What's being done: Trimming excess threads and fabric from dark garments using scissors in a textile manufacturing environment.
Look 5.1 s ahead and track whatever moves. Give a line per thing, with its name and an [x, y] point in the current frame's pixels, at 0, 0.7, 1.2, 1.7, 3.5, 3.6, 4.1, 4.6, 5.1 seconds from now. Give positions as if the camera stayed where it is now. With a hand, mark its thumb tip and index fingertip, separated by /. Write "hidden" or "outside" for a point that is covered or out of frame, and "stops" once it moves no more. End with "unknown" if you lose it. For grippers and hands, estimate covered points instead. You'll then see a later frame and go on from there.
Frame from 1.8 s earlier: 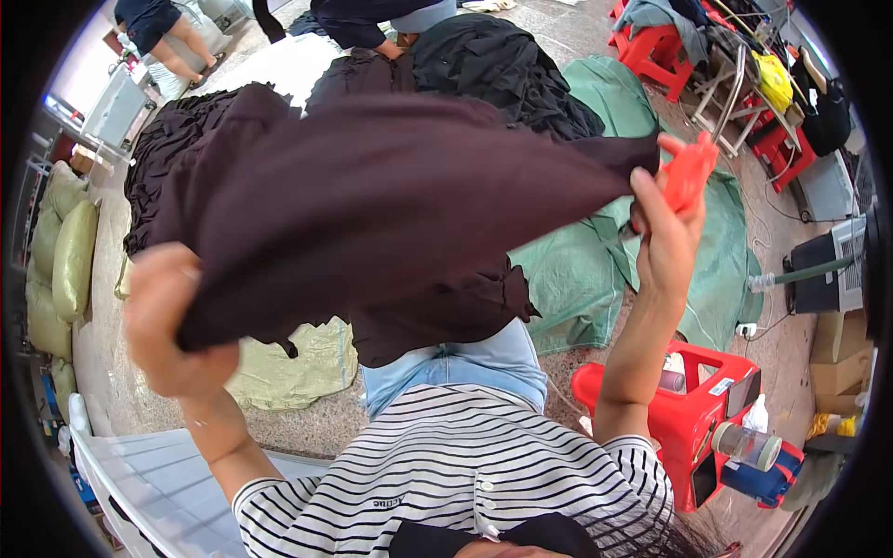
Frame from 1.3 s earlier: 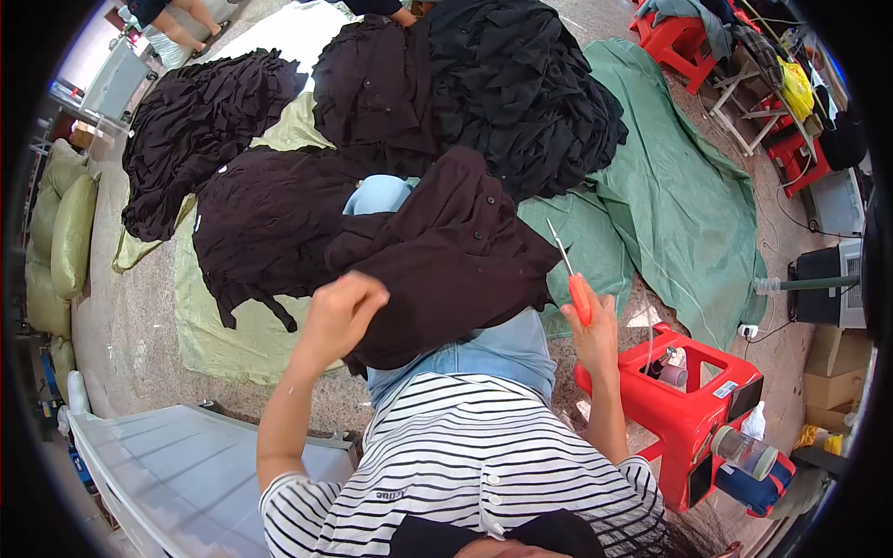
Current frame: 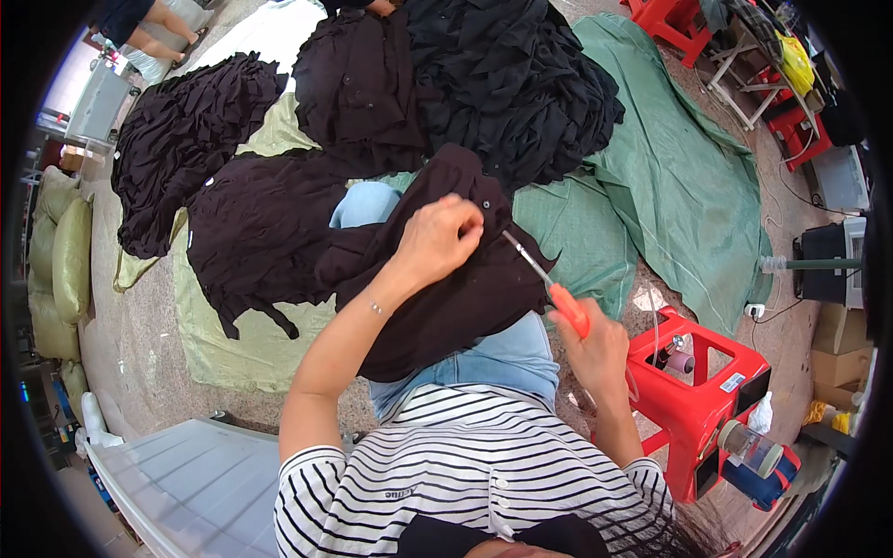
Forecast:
orange air blow gun: [567, 307] [556, 285] [581, 325] [556, 361] [606, 334] [609, 324] [644, 311] [638, 281] [620, 270]
dark maroon buttoned garment: [440, 286] [442, 283] [438, 291] [441, 287] [449, 267] [437, 257] [424, 261] [386, 196] [288, 38]
left hand: [474, 230]/[474, 224] [467, 210]/[469, 201] [481, 277]/[469, 268] [479, 273]/[471, 262] [488, 160]/[460, 143] [453, 154]/[426, 145] [540, 282]/[552, 245] [333, 135]/[337, 118] unknown
right hand: [553, 315]/[573, 310] [541, 292]/[570, 296] [562, 330]/[582, 326] [542, 370]/[563, 358] [591, 336]/[603, 336] [595, 325]/[607, 327] [629, 308]/[639, 291] [623, 278]/[633, 270] [606, 264]/[618, 270]

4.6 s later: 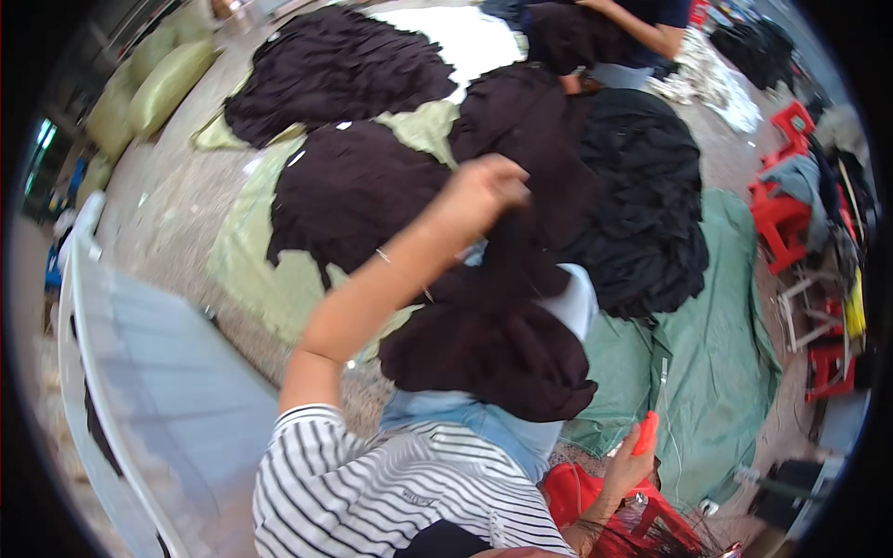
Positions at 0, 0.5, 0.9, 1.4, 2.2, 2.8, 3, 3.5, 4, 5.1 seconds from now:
orange air blow gun: [646, 434] [639, 418] [623, 409] [604, 392] [609, 386] [525, 434] [561, 414] [665, 351] [585, 446] [585, 446]
dark maroon buttoned garment: [509, 258] [503, 72] [516, 140] stops
dark maroon buttoned garment: [488, 363] [488, 363] [488, 363] [491, 338] [499, 334] [492, 333] [486, 334] [489, 342] [490, 333] [479, 348]
left hand: [517, 189]/[527, 177] outside [550, 230]/[547, 227] [466, 386]/[472, 353] [442, 338]/[452, 330] [426, 306]/[430, 285] [416, 315]/[423, 293] [444, 275]/[441, 262] [551, 378]/[561, 371] [565, 349]/[571, 346]
right hand: [638, 426]/[647, 423] [632, 409]/[637, 418] [610, 406]/[620, 409] [586, 390]/[608, 382] [588, 393]/[607, 370] [526, 431]/[552, 406] [558, 420]/[583, 399] [653, 354]/[687, 334] [571, 445]/[590, 437] [576, 445]/[585, 453]

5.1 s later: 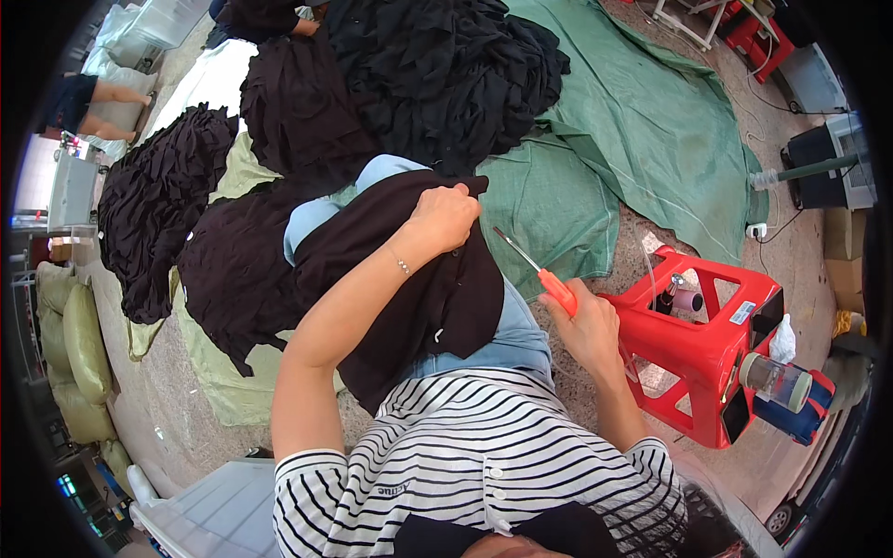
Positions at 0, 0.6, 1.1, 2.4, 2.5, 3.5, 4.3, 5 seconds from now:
orange air blow gun: [557, 290] [545, 286] [559, 292] [554, 219] [545, 220] [557, 311] [547, 318] [573, 274]
dark maroon buttoned garment: [405, 286] [400, 286] [397, 264] [421, 284] [420, 282] [416, 282] [414, 283] [397, 299]
left hand: [461, 223]/[466, 215] [456, 221]/[458, 212] [432, 282]/[449, 278] [458, 257]/[449, 258] [453, 245]/[444, 255] [457, 256]/[451, 247] [457, 227]/[450, 242] [480, 307]/[505, 266]
right hand: [543, 298]/[566, 295] [532, 293]/[555, 292] [537, 304]/[558, 287] [554, 241]/[551, 217] [549, 237]/[546, 213] [538, 318]/[561, 307] [532, 326]/[556, 321] [561, 277]/[577, 278]

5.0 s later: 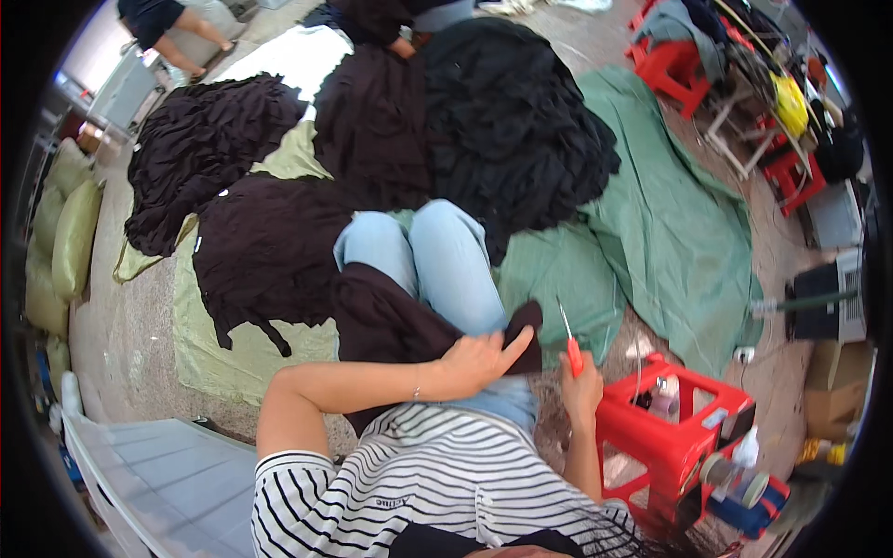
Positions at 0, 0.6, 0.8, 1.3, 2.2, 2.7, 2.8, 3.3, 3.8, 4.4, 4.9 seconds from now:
orange air blow gun: [573, 356] [578, 338] [571, 340] [561, 332] hidden hidden hidden hidden hidden hidden hidden
dark maroon buttoned garment: [405, 332] [324, 67] [373, 55] [375, 127] stops
bunch of dark maroon garments: [268, 251] [268, 251] [268, 251] [268, 251] [268, 251] [235, 224] [236, 226] [243, 228] [255, 213] [252, 237] [192, 244]
left hand: [488, 361]/[522, 332] outside [345, 29]/[325, 12] [357, 296]/[356, 298] [325, 234]/[294, 281] [310, 249]/[292, 280] [306, 261]/[287, 282] [297, 262]/[276, 292] [292, 216]/[284, 269] [262, 276]/[263, 272] [128, 273]/[133, 253]
right hand: [563, 355]/[576, 360] [568, 335]/[581, 341] [561, 340]/[575, 345] [546, 334]/[558, 337] [567, 345]/[574, 342] [566, 345]/[574, 343] [561, 347]/[569, 344] [554, 346]/[560, 344] [559, 332]/[565, 332] [551, 350]/[554, 349] [562, 355]/[557, 358]

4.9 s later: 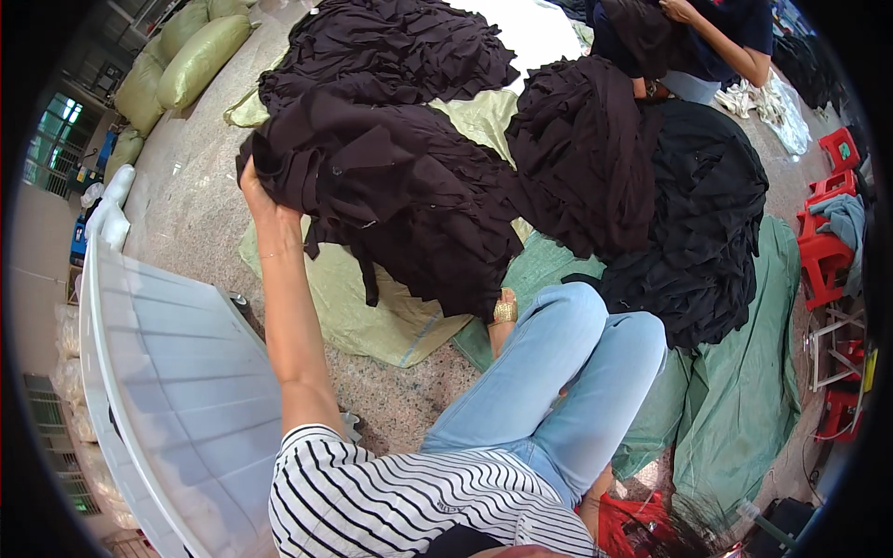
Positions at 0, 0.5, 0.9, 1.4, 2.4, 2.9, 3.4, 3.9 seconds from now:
orange air blow gun: hidden hidden [647, 492] [668, 439] hidden hidden [655, 464] [598, 490]
bunch of dark maroon garments: [370, 174] [618, 363] [581, 325] stops
dark maroon buttoned garment: hidden hidden [579, 424] [569, 423] [674, 523] [706, 451] [570, 373] [576, 370]
left hand: [259, 149]/[276, 129] [629, 483]/[633, 445] [544, 414]/[557, 385] [520, 434]/[533, 431] [513, 484]/[543, 458] [426, 429]/[363, 442] [468, 391]/[475, 381] [585, 385]/[593, 382]
right hand: [604, 455]/[597, 452] [607, 452]/[618, 452] [643, 484]/[646, 487] [664, 427]/[673, 423] unknown

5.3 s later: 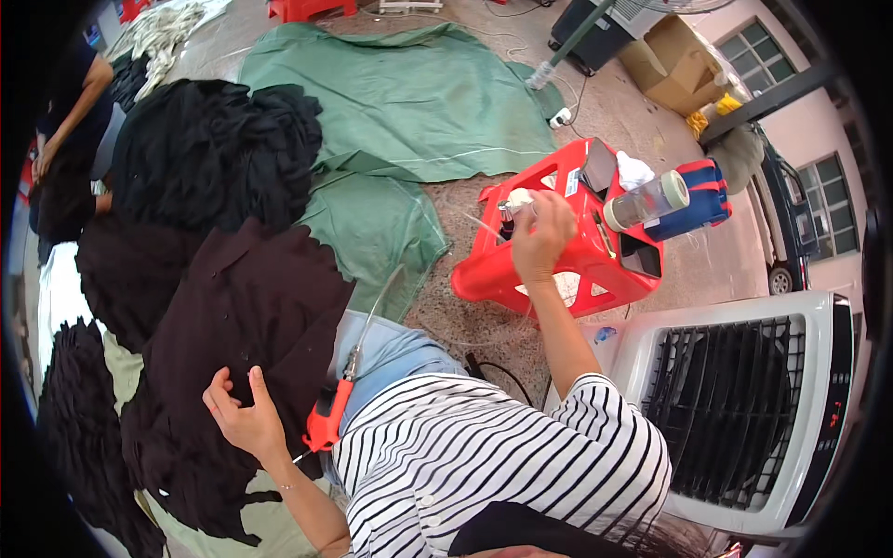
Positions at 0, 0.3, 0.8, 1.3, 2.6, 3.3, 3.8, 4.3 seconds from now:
dark maroon buttoned garment: [248, 335] [248, 343] [238, 365] [229, 372] [225, 372] [231, 364] [230, 375] [230, 375]
small thread snips: hidden hidden hidden [282, 326] [265, 346] [601, 199] hidden hidden
left hand: [252, 369]/[230, 367] [258, 370]/[233, 374] [271, 352]/[253, 358] [263, 358]/[253, 363] [268, 358]/[261, 363] [273, 352]/[264, 360] [241, 381]/[245, 380] [209, 402]/[209, 400]
right hand: [527, 205]/[534, 194] [572, 232]/[606, 226] [595, 211]/[598, 211] [285, 331]/[278, 316] [271, 339]/[272, 331] [597, 202]/[606, 198] [536, 203]/[539, 186] [341, 409]/[313, 415]

